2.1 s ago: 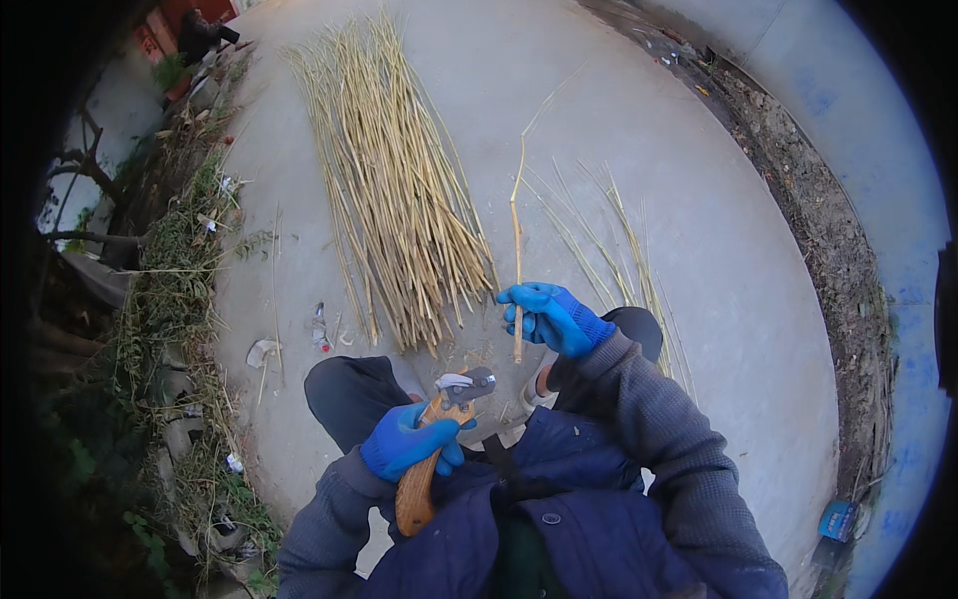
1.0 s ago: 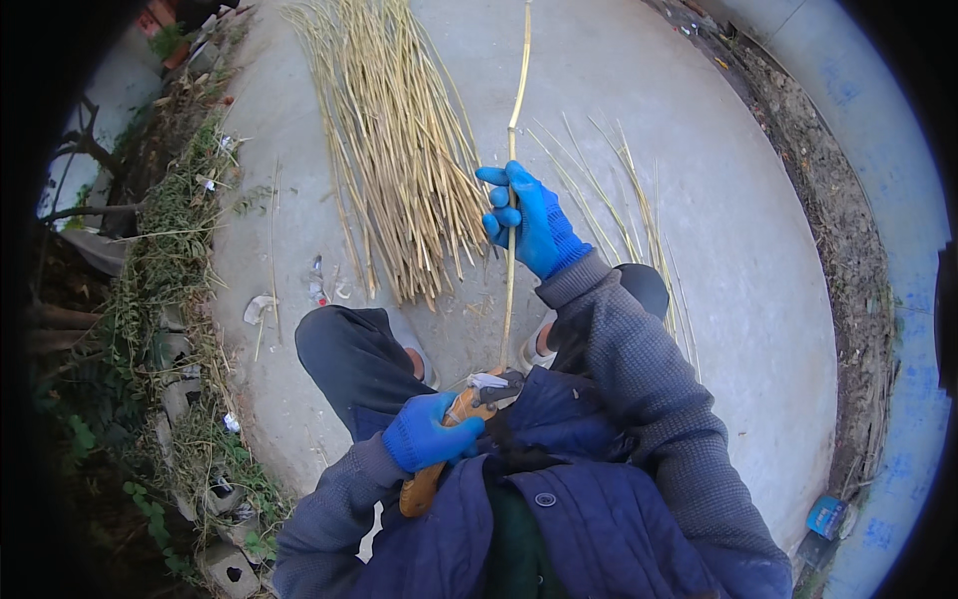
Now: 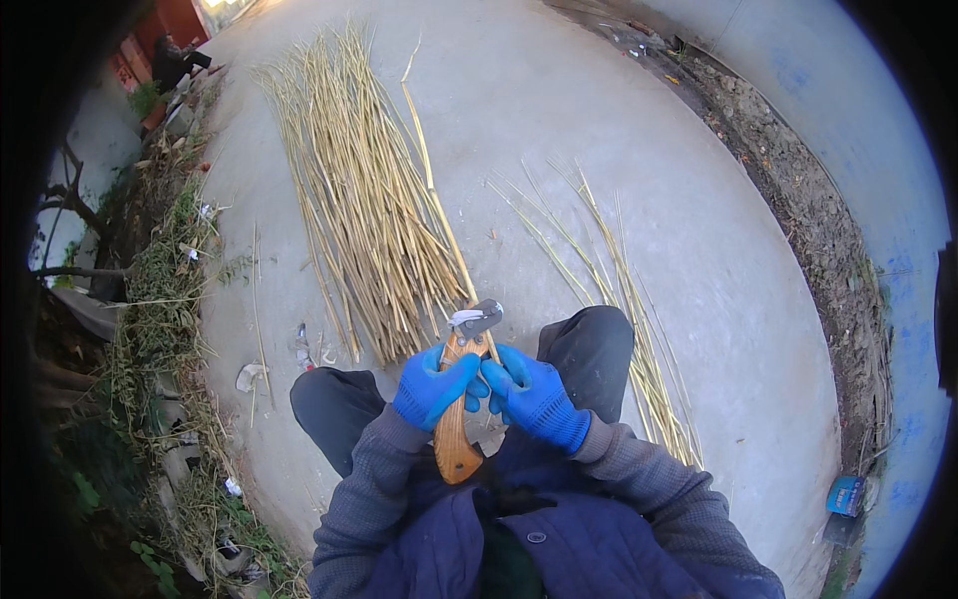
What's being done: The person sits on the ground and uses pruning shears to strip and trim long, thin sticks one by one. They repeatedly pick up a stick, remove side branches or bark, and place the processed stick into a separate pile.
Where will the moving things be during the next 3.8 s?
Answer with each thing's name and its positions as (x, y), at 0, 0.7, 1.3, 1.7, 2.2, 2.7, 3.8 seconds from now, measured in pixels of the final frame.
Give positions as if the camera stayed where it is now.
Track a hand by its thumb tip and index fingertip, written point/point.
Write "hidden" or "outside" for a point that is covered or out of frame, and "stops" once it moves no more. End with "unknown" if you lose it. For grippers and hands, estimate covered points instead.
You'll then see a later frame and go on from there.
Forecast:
wooden-handled pruning shears: (457, 382) (450, 289) (333, 266) (449, 321) (346, 286) (473, 328) (278, 300)
thin crooked stick: (431, 189) (497, 282) (396, 278) (477, 289) (479, 362) (531, 335) (638, 320)
left hand: (472, 360)/(476, 360) (458, 256)/(462, 259) (327, 231)/(334, 231) (449, 283)/(454, 284) (338, 253)/(344, 253) (475, 290)/(481, 293) (270, 272)/(277, 266)
right hand: (486, 371)/(482, 365) (571, 384)/(561, 379) (620, 477)/(602, 471) (503, 333)/(501, 334) (569, 438)/(566, 432) (547, 360)/(540, 348) (699, 403)/(698, 392)

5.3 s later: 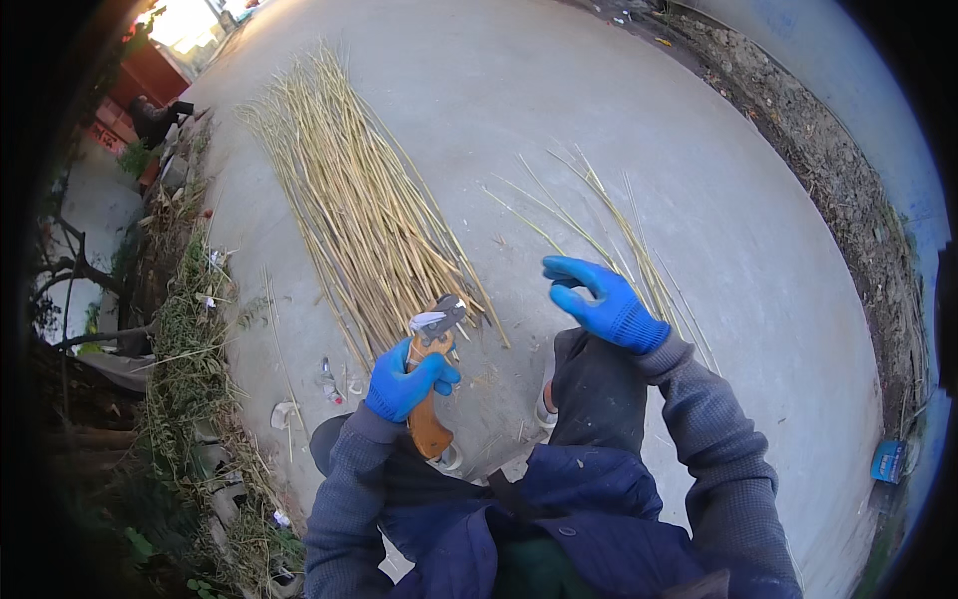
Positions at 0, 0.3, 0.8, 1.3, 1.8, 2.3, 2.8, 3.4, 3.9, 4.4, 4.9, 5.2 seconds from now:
wooden-handled pruning shears: (425, 374) (411, 386) (350, 374) (359, 368) (361, 365) (364, 388) (422, 509) (425, 504) (437, 507) (417, 480) (343, 375) (352, 321)
long thick jointed stick: hidden hidden hidden hidden (365, 202) (342, 195) (307, 198) (321, 190) (319, 231) (359, 137) (322, 102) (295, 131)
left hand: (433, 355)/(440, 346) (432, 374)/(440, 367) (356, 355)/(370, 354) (366, 354)/(376, 348) (360, 337)/(372, 338) (361, 359)/(372, 355) (441, 503)/(452, 493) (446, 500)/(450, 483) (458, 514)/(463, 492) (437, 487)/(429, 472) (367, 367)/(366, 355) (350, 276)/(365, 264)
right hand: (569, 302)/(559, 268) (445, 337)/(436, 325) (489, 317)/(495, 319) (438, 321)/(447, 311) (428, 277)/(428, 289) (463, 347)/(452, 357) (376, 320)/(372, 322) (373, 343)/(367, 328) (390, 388)/(369, 369) (386, 148)/(335, 188) (366, 92)/(336, 111) (418, 323)/(417, 285)

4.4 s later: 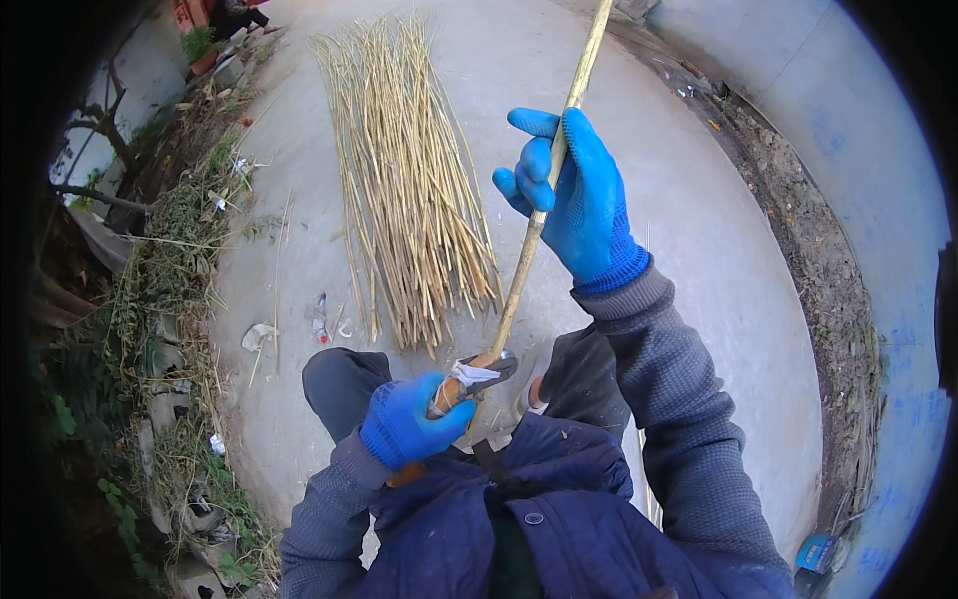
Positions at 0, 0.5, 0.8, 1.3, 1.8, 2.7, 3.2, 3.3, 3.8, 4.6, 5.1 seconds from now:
wooden-handled pruning shears: (443, 404) (441, 265) (470, 222) (447, 181) (577, 283) (573, 311) (455, 197) (487, 222) (509, 227) (462, 187) (497, 243)
long thick jointed stick: (576, 93) (561, 56) (492, 60) (477, 155) (583, 201) (589, 239) (537, 287) (562, 300) (593, 355) (599, 391) (614, 409)
left hand: (466, 414)/(454, 401) (476, 261)/(465, 257) (496, 183)/(496, 185) (454, 136)/(460, 140) (597, 254)/(596, 263) (586, 272)/(584, 279) (467, 164)/(468, 167) (497, 185)/(500, 189) (521, 196)/(520, 201) (479, 157)/(481, 164) (502, 196)/(503, 201)
right hand: (592, 110)/(533, 113) (605, 72)/(555, 67) (517, 249)/(516, 224) (604, 403)/(609, 398) (636, 382)/(627, 375) (619, 341)/(609, 331) (661, 490)/(658, 477) (658, 474)/(650, 458) (625, 435)/(621, 433) (622, 447)/(617, 436) (628, 454)/(628, 443)

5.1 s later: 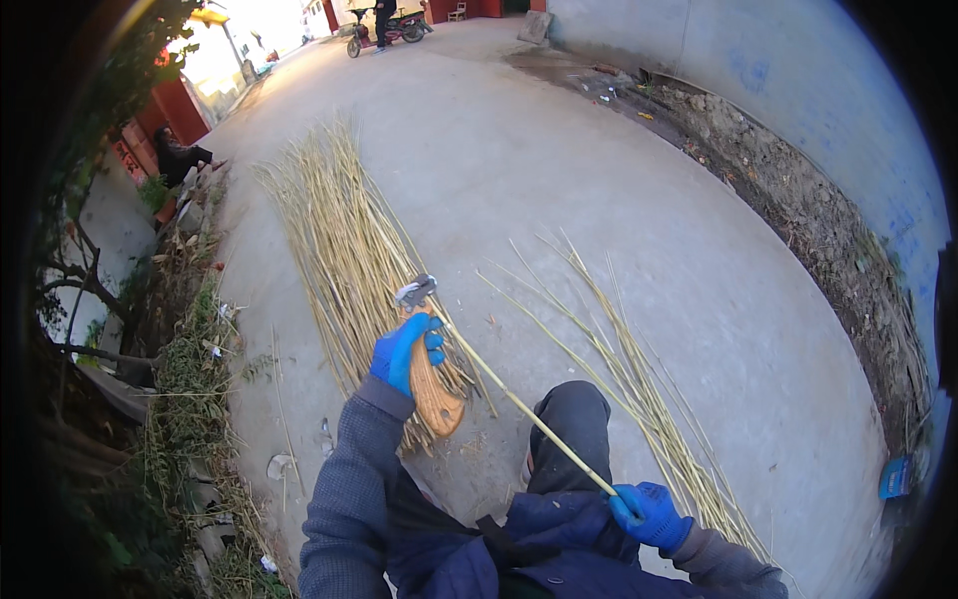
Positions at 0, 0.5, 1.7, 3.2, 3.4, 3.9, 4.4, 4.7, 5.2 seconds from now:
wooden-handled pruning shears: (422, 356) (250, 348) (370, 411) (362, 421) (363, 432) (413, 514) (418, 523) (412, 518) (416, 513)
long thick jointed stick: (587, 470) (604, 465) (621, 337) hidden hidden hidden hidden hidden hidden
long bent yellow stick: hidden hidden hidden (409, 219) (399, 236) (374, 225) (374, 222) (402, 228) (429, 290)
left hand: (408, 315)/(418, 314) (243, 323)/(250, 318) (365, 382)/(378, 383) (355, 396)/(373, 397) (362, 408)/(377, 408) (433, 510)/(446, 503) (438, 521)/(446, 511) (429, 520)/(436, 513) (436, 520)/(437, 512)
right hand: (612, 510)/(611, 499) (651, 513)/(651, 503) (628, 337)/(639, 331) (459, 302)/(453, 310) (444, 348)/(442, 353) (411, 388)/(407, 377) (405, 401)/(411, 390) (416, 426)/(418, 418) (422, 301)/(397, 325)

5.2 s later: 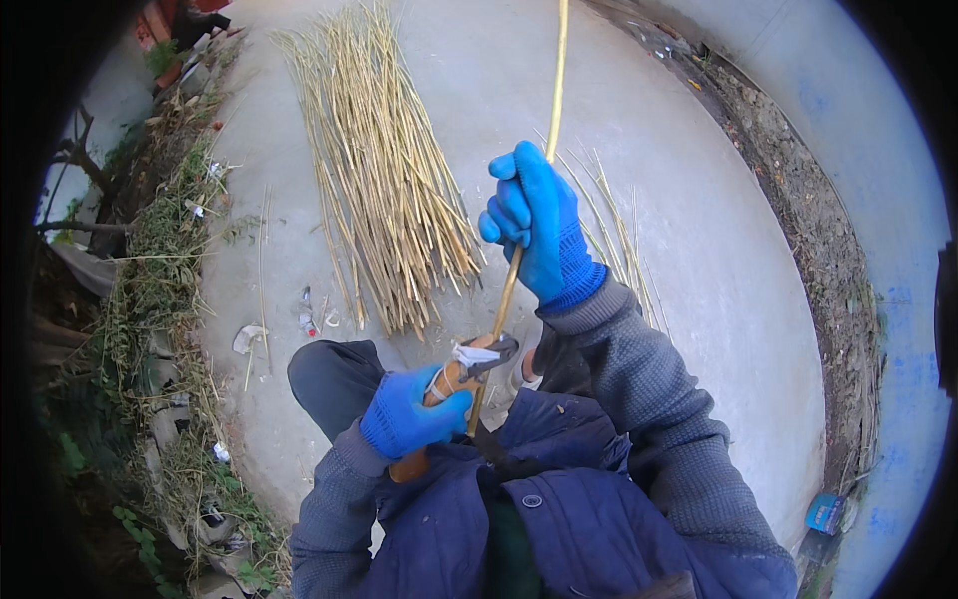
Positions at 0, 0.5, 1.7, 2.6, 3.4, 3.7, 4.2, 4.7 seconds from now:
wooden-handled pruning shears: (439, 392) (471, 316) (395, 201) (386, 196) (374, 211) (482, 265) (341, 210) (391, 234)
long bent yellow stick: (555, 127) (522, 75) (454, 216) (481, 261) (499, 304) (575, 300) (532, 338) (582, 359)
left hand: (465, 403)/(462, 394) (498, 299)/(502, 299) (405, 168)/(413, 171) (390, 159)/(391, 164) (376, 176)/(378, 178) (489, 223)/(493, 224) (343, 174)/(342, 177) (390, 199)/(395, 198)
right hand: (544, 136)/(501, 154) (521, 308)/(512, 289) (613, 428)/(614, 418) (655, 464)/(647, 453) (643, 458)/(627, 455) (617, 362)/(598, 344) (640, 446)/(619, 455) (616, 402)/(609, 390)

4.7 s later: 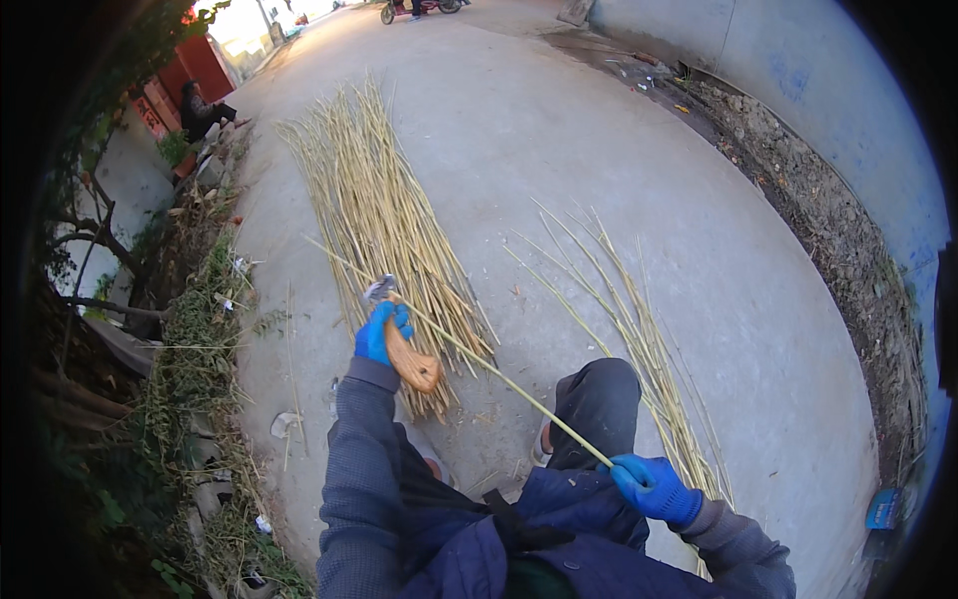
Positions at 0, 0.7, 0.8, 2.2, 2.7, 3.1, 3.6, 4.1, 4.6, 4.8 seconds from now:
wooden-handled pruning shears: (394, 335) (291, 360) (337, 362) (388, 382) (367, 381) (371, 389) (364, 392) (373, 402) (421, 508) (429, 524)
long bent yellow stick: (576, 437) (656, 384) (672, 393) (668, 357) hidden hidden hidden hidden hidden hidden
long brownish stick: hidden hidden hidden hidden hidden hidden (401, 258) (405, 246) (423, 329) (404, 342)
left hand: (386, 305)/(394, 300) (277, 333)/(287, 328) (334, 333)/(344, 331) (386, 348)/(398, 350) (363, 359)/(384, 362) (370, 369)/(393, 374) (359, 365)/(380, 367) (366, 370)/(381, 371) (436, 493)/(452, 492) (440, 513)/(457, 512)
right hand: (612, 474)/(607, 463) (706, 439)/(691, 447) (698, 415)/(688, 422) (680, 372)/(685, 372) (444, 351)/(456, 345) (430, 368)/(443, 363) (452, 301)/(447, 313) (490, 389)/(474, 396) (466, 375)/(447, 381) (439, 389)/(421, 396)

